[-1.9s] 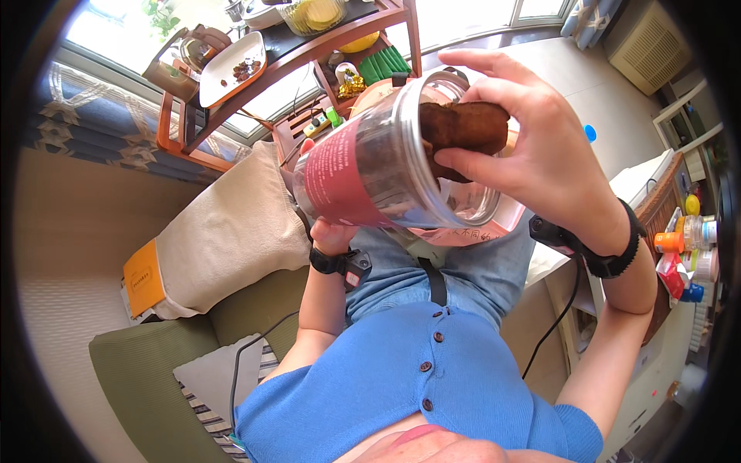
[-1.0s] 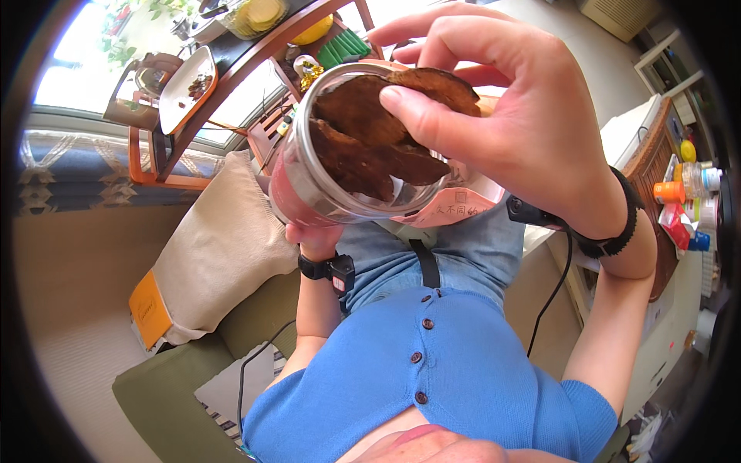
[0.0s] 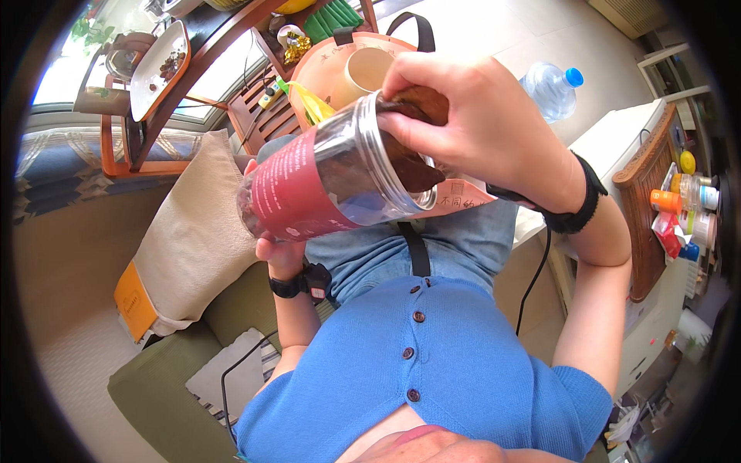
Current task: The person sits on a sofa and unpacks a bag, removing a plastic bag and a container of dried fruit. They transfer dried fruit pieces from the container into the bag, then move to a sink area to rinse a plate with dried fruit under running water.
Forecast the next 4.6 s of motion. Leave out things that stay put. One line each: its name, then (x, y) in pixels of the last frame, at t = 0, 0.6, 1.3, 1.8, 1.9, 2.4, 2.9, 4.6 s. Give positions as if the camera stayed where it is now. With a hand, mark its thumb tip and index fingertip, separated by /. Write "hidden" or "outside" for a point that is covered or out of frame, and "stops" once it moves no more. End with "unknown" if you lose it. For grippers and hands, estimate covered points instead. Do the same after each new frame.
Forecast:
clear plastic jar with red label: (330, 174) (332, 186) (322, 190) (323, 199) (328, 203) (337, 207) (336, 198) (350, 185)
large three-lobed dried peel: (417, 110) (437, 129) (403, 50) stops
lobed brown dried peel: hidden (388, 126) (376, 58) stops
left hand: (252, 246)/(264, 179) (247, 241)/(277, 190) (246, 241)/(275, 189) (244, 247)/(269, 185) (245, 249)/(269, 182) (254, 250)/(280, 170) (258, 241)/(282, 179) (275, 244)/(279, 174)
right hand: (391, 121)/(395, 93) (457, 119)/(458, 101) (406, 41)/(412, 29) (413, 56)/(426, 29) (420, 60)/(431, 30) (402, 202)/(402, 175) (428, 154)/(429, 148) (411, 130)/(427, 125)

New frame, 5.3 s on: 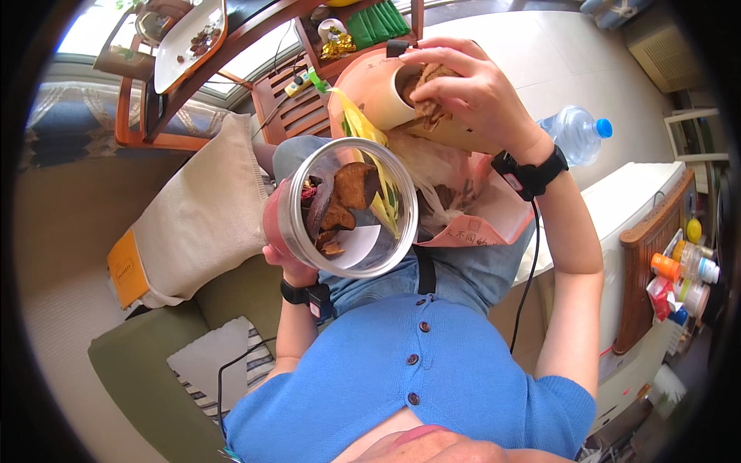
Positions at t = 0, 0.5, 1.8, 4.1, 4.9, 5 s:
clear plastic jar with red label: (339, 211) (356, 227) (343, 239) (292, 254) (368, 205) (363, 206)
left hand: (264, 253)/(286, 185) (276, 259)/(293, 172) (255, 261)/(293, 182) (246, 241)/(283, 176) (260, 247)/(304, 157) (255, 244)/(302, 148)
right hand: (443, 93)/(424, 94) (416, 219)/(398, 218) (419, 81)/(420, 66) (445, 155)/(450, 141) (444, 261)/(396, 223) (427, 216)/(373, 180)

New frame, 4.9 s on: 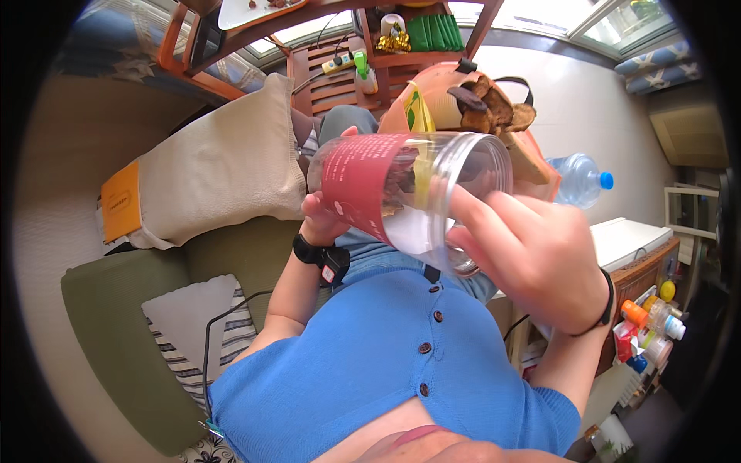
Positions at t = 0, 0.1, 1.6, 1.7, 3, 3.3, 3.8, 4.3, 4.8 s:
clear plastic jar with red label: (408, 191) (408, 190) (327, 211) (329, 212) (383, 191) (385, 212) (389, 186) hidden hidden
dark dried peel piece: (467, 97) (467, 97) (467, 97) (467, 97) (467, 97) (467, 97) (475, 94) (476, 135) hidden
curled brown dried peel piece: hidden hidden hidden hidden (498, 188) (396, 198) (401, 182) hidden hidden
left hand: (306, 203)/(353, 134) (308, 199)/(357, 125) (239, 197)/(306, 125) (240, 193)/(310, 124) (302, 170)/(352, 137) (306, 177)/(357, 144) (299, 181)/(353, 143) unknown
right hand: (485, 246)/(465, 206) (473, 210)/(443, 170) (490, 105)/(490, 101) (501, 123)/(500, 118) (523, 200)/(542, 181) (471, 189)/(493, 126) (479, 95)/(480, 82) (486, 129)/(499, 103) (519, 122)/(548, 95)

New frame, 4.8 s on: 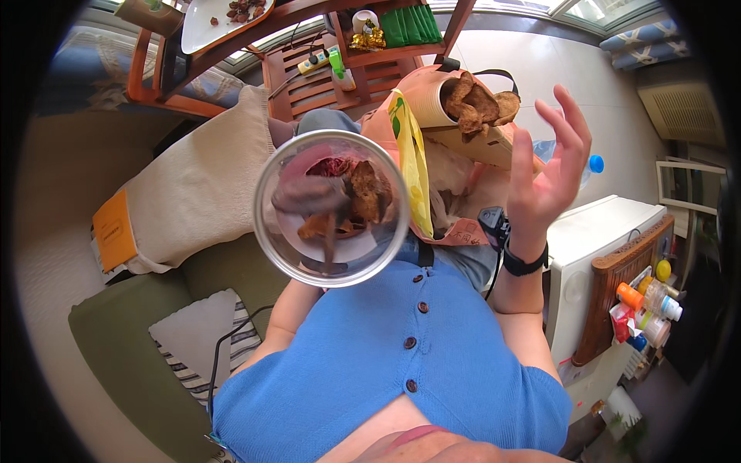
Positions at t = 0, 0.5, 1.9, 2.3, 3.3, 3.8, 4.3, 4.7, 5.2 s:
clear plastic jar with red label: hidden hidden (371, 203) (402, 202) (407, 208) (402, 205) (385, 151) (388, 143) (398, 122)
large three-lobed dried peel: (486, 106) (486, 106) (490, 223) (547, 198) (530, 187) (490, 164) (527, 123) (572, 119) (530, 139)
lobed brown dried peel: (465, 106) (465, 106) (391, 204) (412, 200) (449, 221) (410, 208) (449, 124) (485, 173) hidden
right hand: (500, 137)/(533, 103) (459, 135)/(481, 96) (482, 221)/(506, 178) (572, 204)/(597, 170) (500, 197)/(502, 197) (456, 186)/(489, 166) (524, 142)/(511, 114) (581, 136)/(587, 125) (537, 169)/(539, 125)

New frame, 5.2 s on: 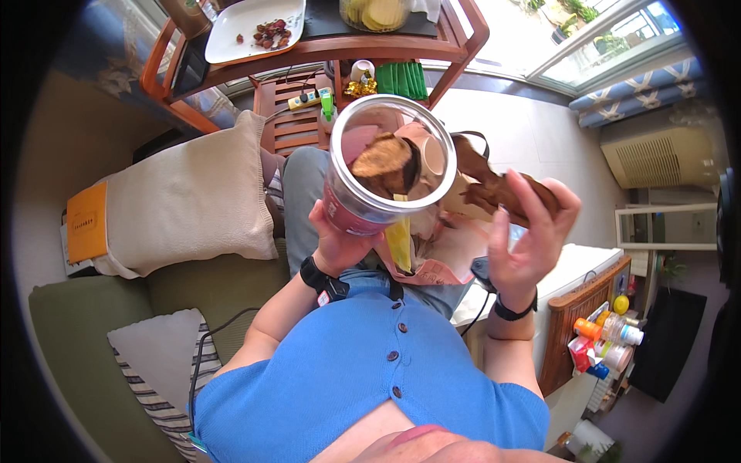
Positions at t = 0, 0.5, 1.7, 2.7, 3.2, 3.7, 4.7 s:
clear plastic jar with red label: (384, 168) (371, 216) (390, 236) (358, 203) (348, 220) (347, 216) (362, 215)
large three-lobed dried peel: (500, 188) (442, 211) (420, 231) (380, 208) (377, 226) (383, 221) hidden
lobed brown dried peel: hidden hidden hidden hidden (420, 243) (477, 224) (442, 216)
left hand: (309, 200)/(361, 179) (288, 205)/(348, 187) (307, 196)/(366, 194) (270, 201)/(324, 190) (265, 209)/(311, 194) (264, 215)/(307, 195) (297, 231)/(315, 175)
right hand: (504, 211)/(508, 177) (469, 283)/(469, 269) (432, 291)/(426, 279) (453, 219)/(439, 206) (412, 255)/(419, 230) (492, 219)/(498, 202) (465, 229)/(468, 192)

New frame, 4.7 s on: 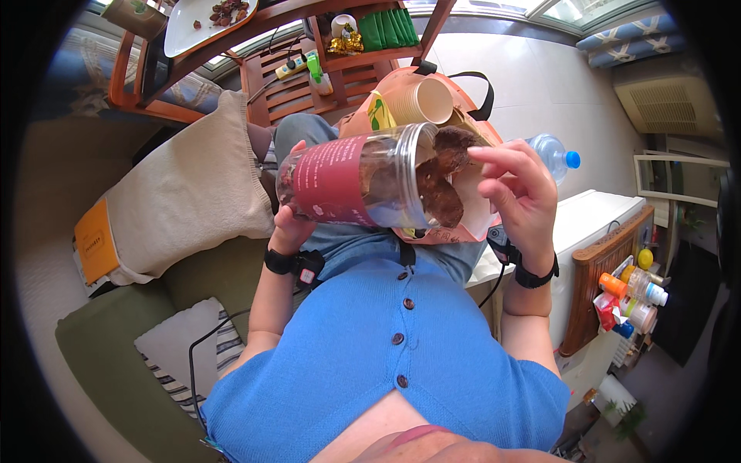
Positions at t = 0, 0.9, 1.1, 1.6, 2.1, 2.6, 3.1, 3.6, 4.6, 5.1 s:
clear plastic jar with red label: (357, 179) (373, 189) (373, 188) (372, 185) (377, 198) (353, 181) (305, 167) (383, 200) (421, 212) (523, 145)
clear plastic jar lid: hidden hidden hidden hidden hidden hidden (560, 279) (556, 242) (508, 242) (609, 176)
lobed brown dried peel: (440, 174) (426, 186) (418, 207) (424, 187) (422, 199) (370, 177) hidden hidden hidden hidden
left hand: (284, 210)/(302, 143) (284, 187)/(335, 169) unknown
right hand: (469, 188)/(469, 142) (433, 204)/(433, 159) (431, 224)/(429, 186) (421, 201)/(431, 170) (428, 194)/(435, 190) (422, 197)/(420, 176) (542, 263)/(553, 261) (578, 266)/(579, 242) (465, 291)/(511, 193) (605, 208)/(623, 128)

